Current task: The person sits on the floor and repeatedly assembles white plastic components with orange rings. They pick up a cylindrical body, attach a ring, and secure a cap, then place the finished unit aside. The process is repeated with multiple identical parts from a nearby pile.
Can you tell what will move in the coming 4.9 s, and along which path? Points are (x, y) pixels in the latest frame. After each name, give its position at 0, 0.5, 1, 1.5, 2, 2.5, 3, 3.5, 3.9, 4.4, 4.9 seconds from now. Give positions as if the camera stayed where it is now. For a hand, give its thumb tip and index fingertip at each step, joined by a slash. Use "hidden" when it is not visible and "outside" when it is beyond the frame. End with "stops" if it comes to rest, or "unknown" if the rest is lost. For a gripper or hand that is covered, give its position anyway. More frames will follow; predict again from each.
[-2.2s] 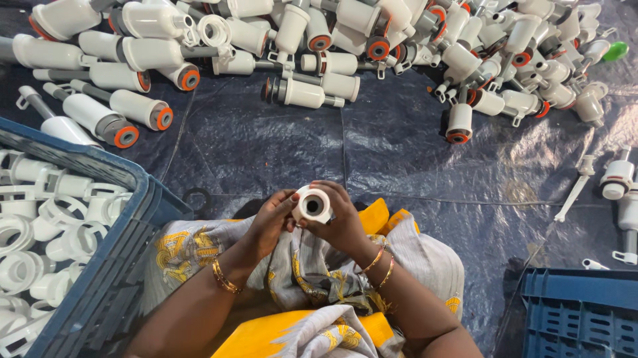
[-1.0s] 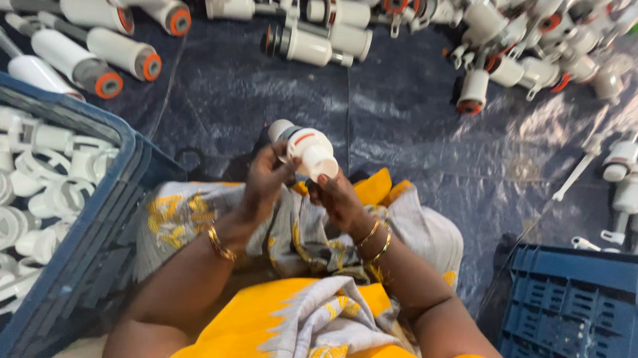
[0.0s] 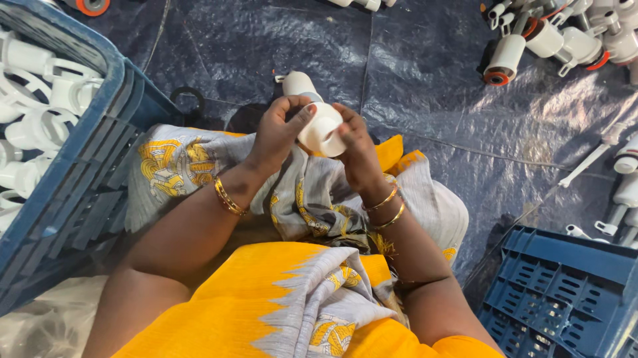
white plastic flush valve with slotted cap, orange ring and grey stem: (312, 114) (316, 115) (309, 116) (308, 121) (309, 116) (323, 121) (325, 138) (343, 122) (339, 139) (335, 132) (326, 137)
left hand: (311, 109)/(313, 105) (301, 105)/(303, 97) (312, 121)/(299, 97) (317, 137)/(307, 115) (328, 137)/(311, 110) (345, 141)/(330, 133) (345, 149)/(334, 136) (358, 149)/(343, 134) (360, 151)/(344, 138) (363, 149)/(347, 132) (360, 150)/(346, 128)
right hand: (347, 122)/(334, 104) (363, 117)/(337, 107) (330, 126)/(330, 99) (313, 134)/(320, 117) (320, 127)/(326, 110) (352, 98)/(344, 95) (338, 104)/(337, 115) (384, 91)/(374, 99) (366, 100)/(364, 112) (363, 103)/(358, 106) (361, 101)/(356, 120)

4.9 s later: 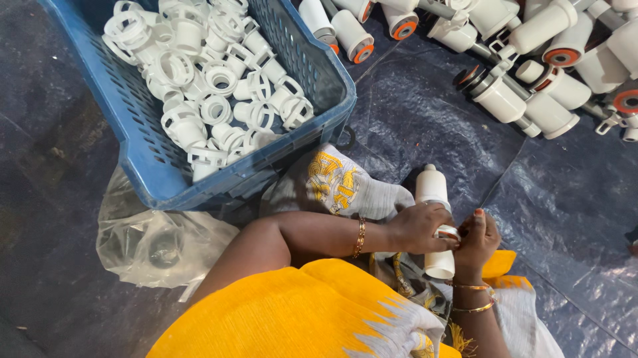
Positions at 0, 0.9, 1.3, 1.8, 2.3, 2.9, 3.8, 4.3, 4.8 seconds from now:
white plastic flush valve with slotted cap, orange ring and grey stem: (435, 217) (444, 192) (423, 166) (403, 175) (404, 177) (402, 182) (401, 196) (410, 191) (409, 184)
left hand: (463, 244)/(457, 219) (447, 144)/(457, 153) (390, 102)/(425, 113) (392, 120)/(392, 109) (399, 135)/(396, 118) (398, 143)/(397, 129) (409, 157)/(419, 143) (411, 149)/(408, 131) (403, 139)/(395, 127)
right hand: (485, 202)/(471, 216) (440, 224)/(470, 190) (421, 217)/(454, 196) (404, 217)/(440, 195) (393, 216)/(435, 193) (390, 217)/(421, 193) (409, 240)/(388, 218) (394, 230)/(420, 204) (395, 222)/(426, 198)

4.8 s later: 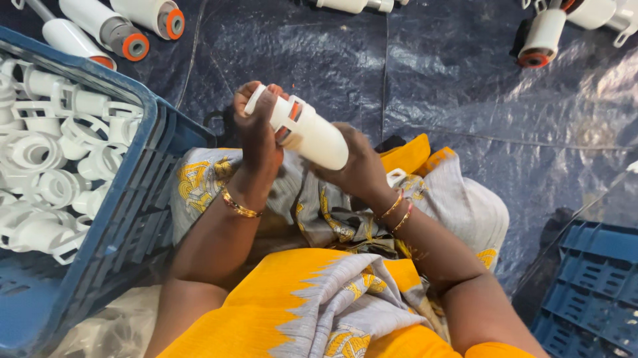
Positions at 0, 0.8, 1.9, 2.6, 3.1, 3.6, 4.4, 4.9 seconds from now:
white plastic flush valve with slotted cap, orange ring and grey stem: (304, 132) (303, 128) (314, 137) (423, 58) (373, 79) (361, 94) (290, 119) (315, 125)
left hand: (265, 96)/(255, 86) (266, 93)/(260, 79) (293, 86)/(289, 74) (303, 86)/(324, 91) (303, 100)/(306, 98) (327, 130)/(303, 85) (278, 110)/(270, 85) (301, 111)/(301, 82)
right hand: (317, 173)/(329, 134) (310, 179)/(321, 144) (345, 160)/(311, 167) (412, 85)/(457, 37) (349, 75)/(382, 48) (387, 90)/(355, 88) (298, 161)/(316, 118) (337, 166)/(313, 157)

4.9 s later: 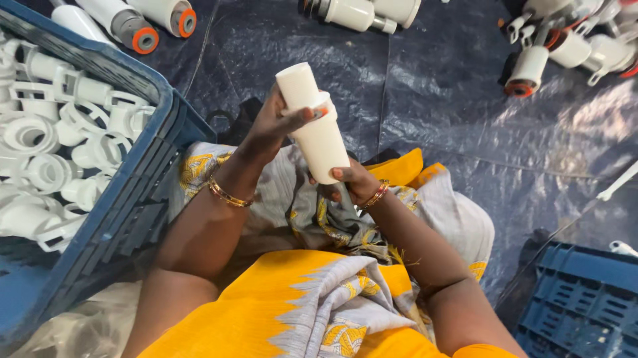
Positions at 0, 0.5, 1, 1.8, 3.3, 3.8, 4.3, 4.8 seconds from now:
white plastic flush valve with slotted cap, orange ring and grey stem: (316, 131) (320, 133) (344, 121) (382, 98) (301, 144) (324, 130) (336, 123) (369, 112)
left hand: (305, 117)/(306, 90) (299, 90)/(310, 77) (281, 89)/(313, 91) (337, 139)/(340, 135) (297, 152)/(300, 98) (297, 143)/(295, 86) (280, 107)/(289, 91) (282, 105)/(296, 92)
right hand: (335, 173)/(310, 163) (361, 156)/(317, 152) (347, 150)/(375, 95) (414, 84)/(405, 79) (302, 195)/(309, 141) (328, 155)/(358, 113) (343, 146)/(358, 109) (391, 120)/(379, 99)

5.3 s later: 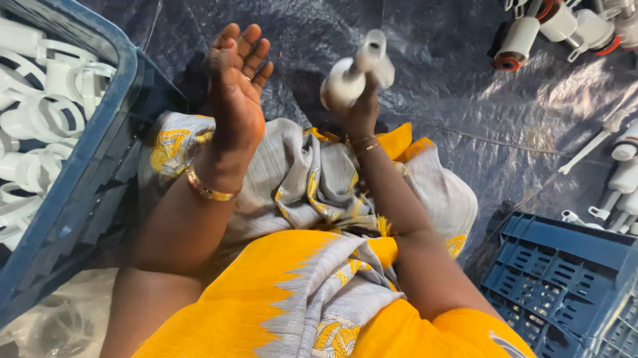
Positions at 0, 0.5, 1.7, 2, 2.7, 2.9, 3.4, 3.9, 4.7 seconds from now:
white plastic flush valve with slotted cap, orange ring and grey stem: (348, 80) (391, 76) (394, 72) (330, 81) (297, 102) (286, 120) (284, 116) (293, 113) (289, 108)
left hand: (237, 53)/(245, 31) (294, 74)/(291, 62) (330, 104)/(315, 64) (316, 103)/(284, 46) (298, 114)/(289, 70) (292, 115)/(288, 77) (279, 127)/(292, 61) (283, 126)/(278, 68) (274, 93)/(225, 39)
right hand: (325, 75)/(380, 34) (414, 76)/(416, 52) (428, 75)/(416, 52) (364, 93)/(332, 84) (291, 150)/(315, 87) (286, 173)/(291, 107) (296, 170)/(286, 114) (292, 163)/(319, 97) (288, 148)/(314, 90)

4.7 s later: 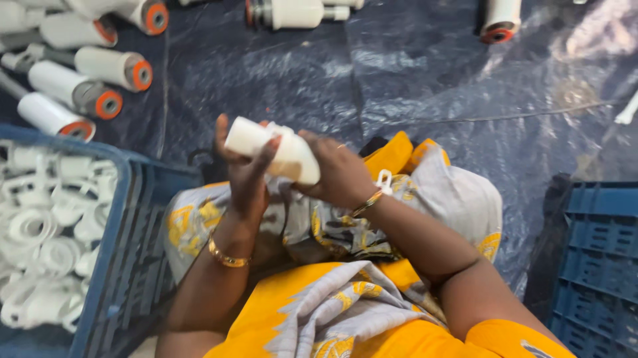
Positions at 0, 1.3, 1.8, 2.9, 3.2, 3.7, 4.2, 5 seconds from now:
white plastic flush valve with slotted cap, orange ring and grey stem: (282, 154) (365, 86) (337, 99) (325, 115) (366, 91) (355, 102) (270, 132) (285, 169)
left hand: (262, 147)/(216, 116) (278, 139)/(296, 124) (259, 126)/(263, 118) (251, 127)/(251, 117) (265, 126)/(265, 118) (318, 148)/(306, 118) (265, 137)/(236, 112) (250, 177)/(247, 110)
right hand: (293, 189)/(299, 132) (348, 128)/(411, 59) (316, 105)/(345, 64) (308, 119)/(328, 77) (359, 81)/(394, 57) (386, 93)/(361, 87) (299, 166)/(299, 166) (316, 205)/(285, 169)

